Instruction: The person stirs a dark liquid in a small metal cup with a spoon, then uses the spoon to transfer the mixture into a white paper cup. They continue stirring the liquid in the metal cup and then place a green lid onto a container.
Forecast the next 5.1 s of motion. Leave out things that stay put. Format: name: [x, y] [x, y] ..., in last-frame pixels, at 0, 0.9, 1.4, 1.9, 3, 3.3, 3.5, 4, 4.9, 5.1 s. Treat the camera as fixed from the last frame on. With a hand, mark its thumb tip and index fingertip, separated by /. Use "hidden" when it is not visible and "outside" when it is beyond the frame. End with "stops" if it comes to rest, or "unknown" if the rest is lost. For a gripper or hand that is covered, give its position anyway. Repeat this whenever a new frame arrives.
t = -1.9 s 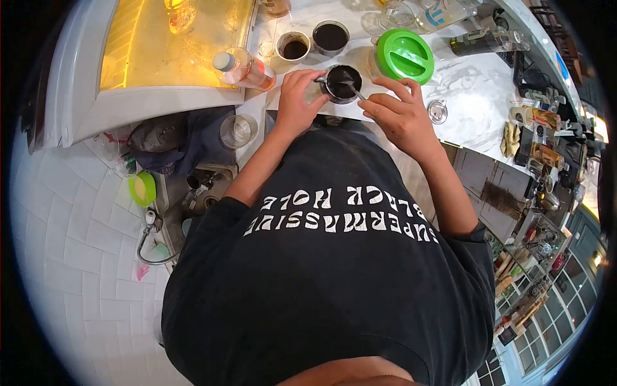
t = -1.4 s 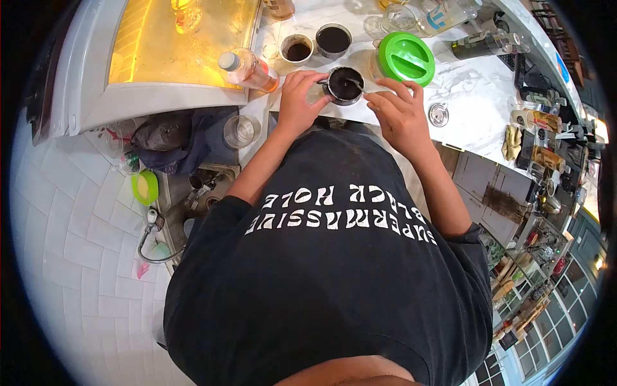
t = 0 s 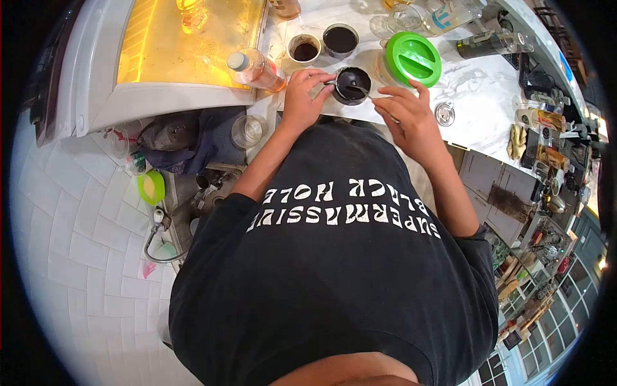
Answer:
right hand: [380, 113]/[376, 102] [374, 124]/[366, 112] [374, 103]/[373, 95] [370, 88]/[369, 83] [373, 103]/[364, 95] [373, 104]/[363, 94] [374, 107]/[365, 96] [377, 111]/[364, 99] [385, 111]/[371, 99] [382, 115]/[371, 103]

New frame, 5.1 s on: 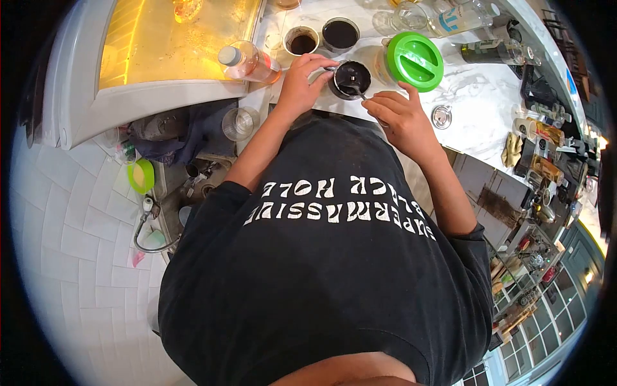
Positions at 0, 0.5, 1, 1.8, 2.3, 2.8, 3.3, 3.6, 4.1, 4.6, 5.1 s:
metal spoon: [361, 94] [364, 95] [359, 92] [376, 81] [367, 88] [357, 92] [355, 95] [356, 88] [367, 77] stops
right hand: [377, 118]/[367, 105] [381, 117]/[369, 105] [370, 106]/[364, 97] [394, 81]/[384, 80] [372, 97]/[369, 90] [369, 101]/[364, 91] [366, 112]/[360, 102] [367, 107]/[362, 96] [383, 89]/[375, 79] [382, 86]/[371, 78] [380, 88]/[370, 81]

